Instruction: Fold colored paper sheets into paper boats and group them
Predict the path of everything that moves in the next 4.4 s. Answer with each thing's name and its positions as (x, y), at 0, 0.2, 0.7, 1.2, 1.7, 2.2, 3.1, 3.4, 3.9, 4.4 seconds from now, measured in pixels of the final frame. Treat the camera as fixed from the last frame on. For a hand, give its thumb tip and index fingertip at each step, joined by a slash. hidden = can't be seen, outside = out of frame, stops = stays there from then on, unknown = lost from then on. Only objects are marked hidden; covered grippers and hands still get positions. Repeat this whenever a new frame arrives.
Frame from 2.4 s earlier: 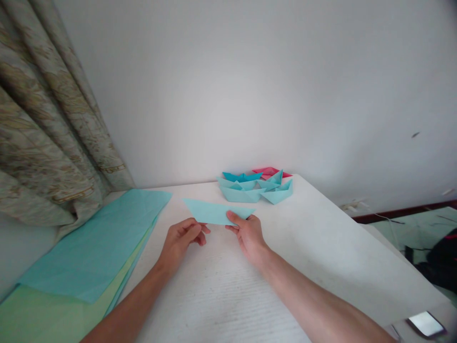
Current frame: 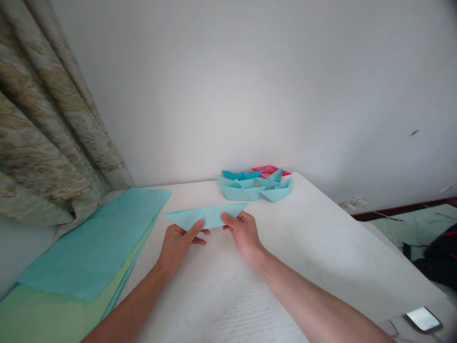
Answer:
light blue paper boat: (208, 216) (208, 219) (208, 217) (208, 251) (205, 262) (205, 246) (200, 248) (202, 239) (201, 240) (205, 246)
left hand: (205, 223)/(206, 224) (205, 222)/(205, 217) (203, 219)/(202, 215) (212, 240)/(213, 248) (215, 250)/(201, 263) (211, 232)/(210, 242) (209, 228)/(205, 244) (202, 224)/(196, 241) (203, 222)/(195, 239) (209, 226)/(202, 243)
right hand: (223, 215)/(224, 218) (216, 222)/(221, 228) (221, 216)/(221, 217) (216, 224)/(221, 228) (224, 211)/(221, 221) (214, 220)/(216, 227) (216, 218)/(216, 242) (201, 243)/(212, 257) (201, 245)/(218, 259) (216, 223)/(228, 240)

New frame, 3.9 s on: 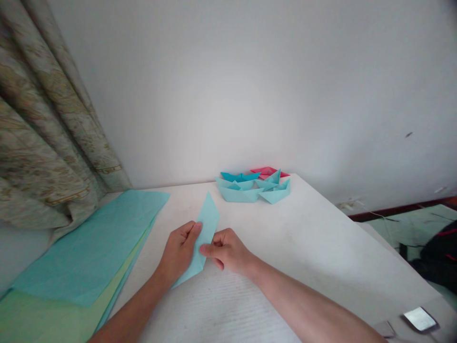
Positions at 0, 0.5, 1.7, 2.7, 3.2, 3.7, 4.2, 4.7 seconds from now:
light blue paper boat: (200, 243) (203, 249) (203, 240) (196, 213) (208, 221) (203, 232) (200, 238) (204, 234)
left hand: (202, 224)/(194, 242) (208, 228)/(201, 245) (202, 224)/(199, 241) (200, 218)/(199, 226) (210, 226)/(214, 225) unknown
right hand: (200, 248)/(217, 262) (214, 226)/(227, 242) (204, 235)/(217, 245) (211, 224)/(215, 234) (213, 226)/(214, 216) (227, 208)/(228, 214) (233, 207)/(232, 217) (234, 214)/(233, 205)

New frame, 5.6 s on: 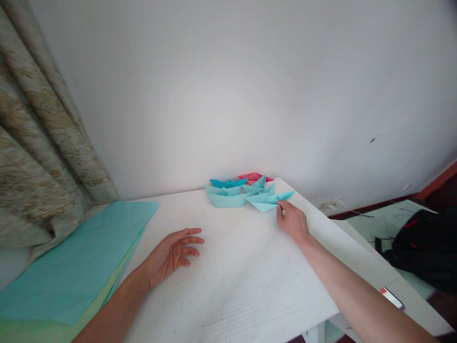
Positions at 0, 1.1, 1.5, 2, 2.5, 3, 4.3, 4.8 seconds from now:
light blue paper sheet: (84, 260) (82, 261) (74, 259) (149, 252) (172, 249) (198, 246) (200, 231) (198, 245)
left hand: (190, 231)/(201, 231) (153, 226)/(148, 216) (138, 225)/(135, 228) (190, 231)/(188, 233) (195, 237)/(196, 232) (177, 226)/(176, 223) (174, 222)/(172, 221) (171, 224)/(171, 222)
right hand: (280, 208)/(276, 204) (226, 233)/(226, 235) (227, 229)/(232, 231) (209, 242)/(207, 216) (213, 228)/(211, 226) (227, 215)/(226, 211) (227, 214)/(227, 211) (230, 215)/(230, 215)

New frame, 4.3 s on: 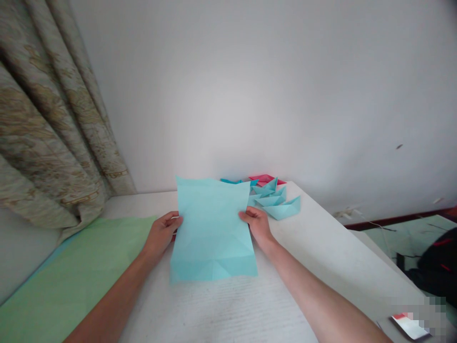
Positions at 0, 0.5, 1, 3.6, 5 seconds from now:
light blue paper sheet: (214, 229) (212, 242) (214, 245) (204, 236) (223, 274)
left hand: (186, 218)/(185, 217) (184, 220)/(184, 217) (190, 222)/(188, 215) (177, 213)/(174, 212) (222, 284)/(226, 250)
right hand: (238, 214)/(238, 211) (241, 215)/(241, 215) (245, 215)/(236, 211) (247, 204)/(240, 208) (218, 268)/(223, 237)

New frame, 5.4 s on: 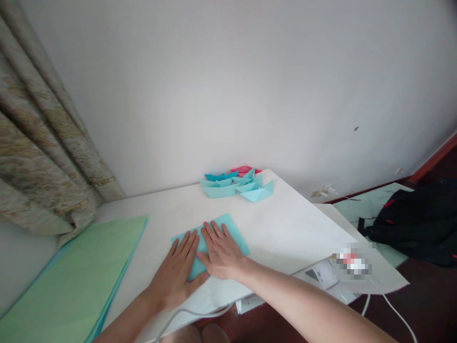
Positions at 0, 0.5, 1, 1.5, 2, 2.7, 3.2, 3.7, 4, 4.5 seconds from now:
light blue paper sheet: (208, 248) (202, 251) (211, 247) (214, 243) (216, 247) (217, 246) (218, 243) (217, 242) (217, 244) (216, 251)
left hand: (203, 272)/(201, 237) (201, 260)/(196, 236) (195, 238)/(198, 221) (192, 247)/(194, 216) (193, 263)/(200, 221) (195, 242)/(198, 233) (195, 239)/(196, 233) (193, 236)/(194, 232) (192, 231)/(192, 231) (184, 221)/(187, 221)
right hand: (201, 249)/(204, 226) (207, 228)/(207, 214) (197, 253)/(193, 229) (196, 240)/(194, 217) (195, 256)/(191, 213) (199, 236)/(192, 217) (201, 217)/(201, 215) (199, 230)/(193, 229) (198, 237)/(191, 235) (195, 252)/(186, 246)

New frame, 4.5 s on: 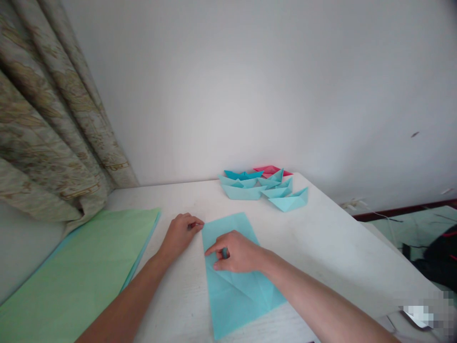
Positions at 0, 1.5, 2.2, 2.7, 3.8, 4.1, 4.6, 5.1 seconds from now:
light blue paper sheet: (239, 270) hidden (237, 262) (237, 259) (240, 253) stops
left hand: (201, 225)/(204, 225) (198, 220)/(190, 208) (202, 222)/(191, 208) (208, 233)/(195, 210) (213, 253)/(204, 215) (217, 269)/(212, 219) (217, 303)/(221, 230) (217, 298)/(217, 225)

